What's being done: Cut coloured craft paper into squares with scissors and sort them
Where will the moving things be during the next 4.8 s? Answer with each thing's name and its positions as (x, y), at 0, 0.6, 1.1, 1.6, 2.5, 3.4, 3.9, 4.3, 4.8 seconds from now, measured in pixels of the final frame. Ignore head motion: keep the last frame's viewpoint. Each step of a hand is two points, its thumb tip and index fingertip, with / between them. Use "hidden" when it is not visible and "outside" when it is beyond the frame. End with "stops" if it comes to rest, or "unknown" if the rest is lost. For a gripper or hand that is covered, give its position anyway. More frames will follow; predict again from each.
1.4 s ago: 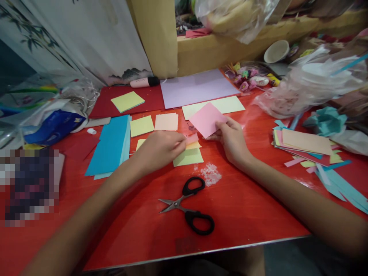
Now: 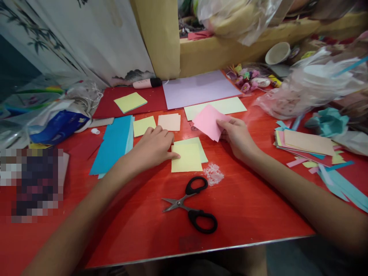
pink paper square: (209, 122) (208, 124) (206, 125) (206, 125) (205, 126) (216, 139) (214, 132) stops
yellow paper square: (186, 157) (148, 120) (152, 151) (152, 151) (152, 151) hidden hidden hidden hidden
yellow paper square: (144, 126) (144, 126) (144, 126) (146, 126) (148, 126) (151, 150) stops
light green paper square: (200, 148) (200, 148) (200, 148) (200, 148) (200, 148) (200, 148) (191, 153) (190, 153) (194, 148)
left hand: (178, 155)/(169, 147) (137, 115)/(140, 117) (153, 131)/(153, 120) unknown
right hand: (215, 120)/(216, 123) (215, 121)/(215, 124) (214, 122)/(215, 125) (213, 122)/(213, 126) (213, 123)/(213, 126) (215, 132)/(222, 136) (210, 128)/(208, 126) (200, 131)/(207, 147) (200, 143)/(200, 148)

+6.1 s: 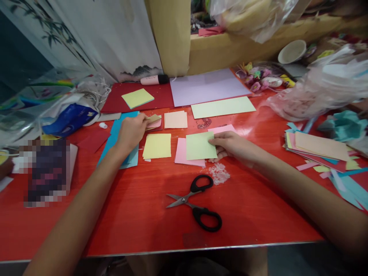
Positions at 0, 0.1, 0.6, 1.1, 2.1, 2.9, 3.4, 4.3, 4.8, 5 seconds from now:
light green paper square: (200, 146) (200, 146) (200, 145) (203, 143) (198, 143) (198, 144) (220, 136) (255, 124) stops
light green paper square: (153, 119) (152, 118) (148, 115) (190, 139) (199, 140) (198, 143) hidden hidden hidden hidden
pink paper square: (154, 125) (154, 125) (154, 125) (154, 125) (154, 125) (154, 125) (152, 124) (148, 115) (189, 131) (188, 137)
left hand: (148, 120)/(148, 121) (147, 120)/(147, 121) (145, 125)/(154, 118) (198, 157)/(199, 141) (192, 136)/(185, 150) (187, 143)/(196, 135) (150, 128)/(153, 124) (144, 121)/(148, 118) (186, 152)/(192, 146) (189, 152)/(192, 145)
right hand: (207, 142)/(208, 147) (207, 142)/(208, 147) (208, 141)/(202, 136) (206, 138)/(199, 139) (201, 140)/(193, 133) (204, 141)/(201, 134) unknown

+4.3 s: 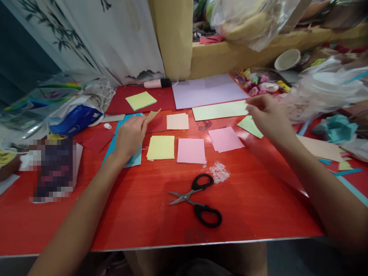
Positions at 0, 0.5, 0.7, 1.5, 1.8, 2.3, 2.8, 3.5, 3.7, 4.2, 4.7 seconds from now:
pink paper square: (152, 117) (191, 132) (191, 138) (192, 143) (191, 145) (190, 149) (187, 155) stops
left hand: (148, 122)/(151, 119) (188, 152)/(193, 146) (191, 151)/(193, 145) (193, 150)/(196, 148) (192, 150)/(196, 149) (193, 148)/(195, 151) stops
right hand: (247, 108)/(243, 107) (198, 147)/(193, 148) (198, 147)/(194, 149) (196, 150)/(194, 154) (196, 149)/(195, 155) stops

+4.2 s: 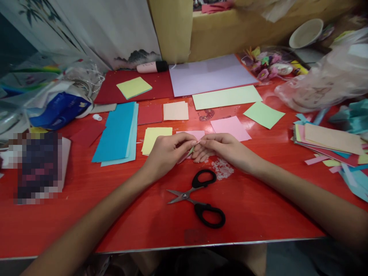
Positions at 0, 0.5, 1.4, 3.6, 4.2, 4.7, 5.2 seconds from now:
pink paper square: (187, 151) (188, 150) (189, 149) (191, 143) stops
light green paper square: (191, 151) (190, 151) (190, 151) (273, 112) (279, 111) (288, 108) (288, 108)
left hand: (195, 142)/(197, 146) (196, 142)/(196, 147) (196, 143)/(197, 147) (182, 132)/(184, 128) (152, 118)/(153, 114) (153, 121)/(153, 114) (147, 117)/(150, 114)
right hand: (198, 142)/(198, 152) (197, 143)/(198, 152) (197, 143)/(197, 152) (277, 113)/(285, 111) (258, 106)/(260, 111) (238, 118)/(242, 121) (235, 119)/(240, 124)

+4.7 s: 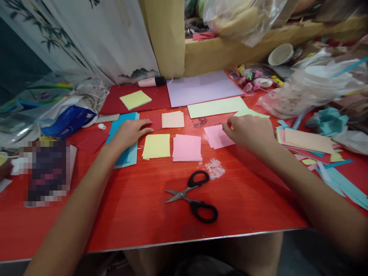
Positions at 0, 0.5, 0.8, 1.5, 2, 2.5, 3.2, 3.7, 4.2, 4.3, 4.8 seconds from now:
dark red paper square: (153, 121) (153, 122) (144, 107) (191, 135) (191, 136) (191, 136) (192, 137) (190, 137) (187, 137) (187, 137) (186, 141)
left hand: (153, 129)/(153, 123) (147, 126)/(150, 123) (137, 111)/(141, 106) (193, 154)/(192, 144) (192, 154)/(192, 148) (191, 154)/(192, 147) (191, 150)/(193, 147) (187, 148)/(192, 149) (191, 153)/(194, 149) (191, 153)/(194, 150) (190, 153)/(194, 154)
right hand: (227, 125)/(231, 128) (224, 126)/(230, 130) (210, 129)/(209, 134) (202, 129)/(193, 135) (202, 130)/(188, 135) (202, 129)/(193, 135) (202, 129)/(193, 136) (194, 153)/(193, 145) (191, 146)/(187, 147) (191, 147)/(185, 147) (193, 149)/(187, 149)

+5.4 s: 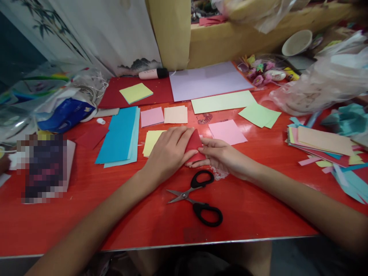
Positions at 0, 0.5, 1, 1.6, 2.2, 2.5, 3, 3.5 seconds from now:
dark red paper square: (194, 146) (195, 150) (195, 147) (190, 152) stops
left hand: (195, 150)/(194, 130) (194, 148)/(194, 139) (197, 145)/(191, 145) (196, 142)/(191, 148) stops
right hand: (197, 150)/(188, 144) (197, 146)/(188, 139) (201, 139)/(197, 142) (199, 150)/(188, 134) (198, 152)/(188, 136) (197, 152)/(188, 135) stops

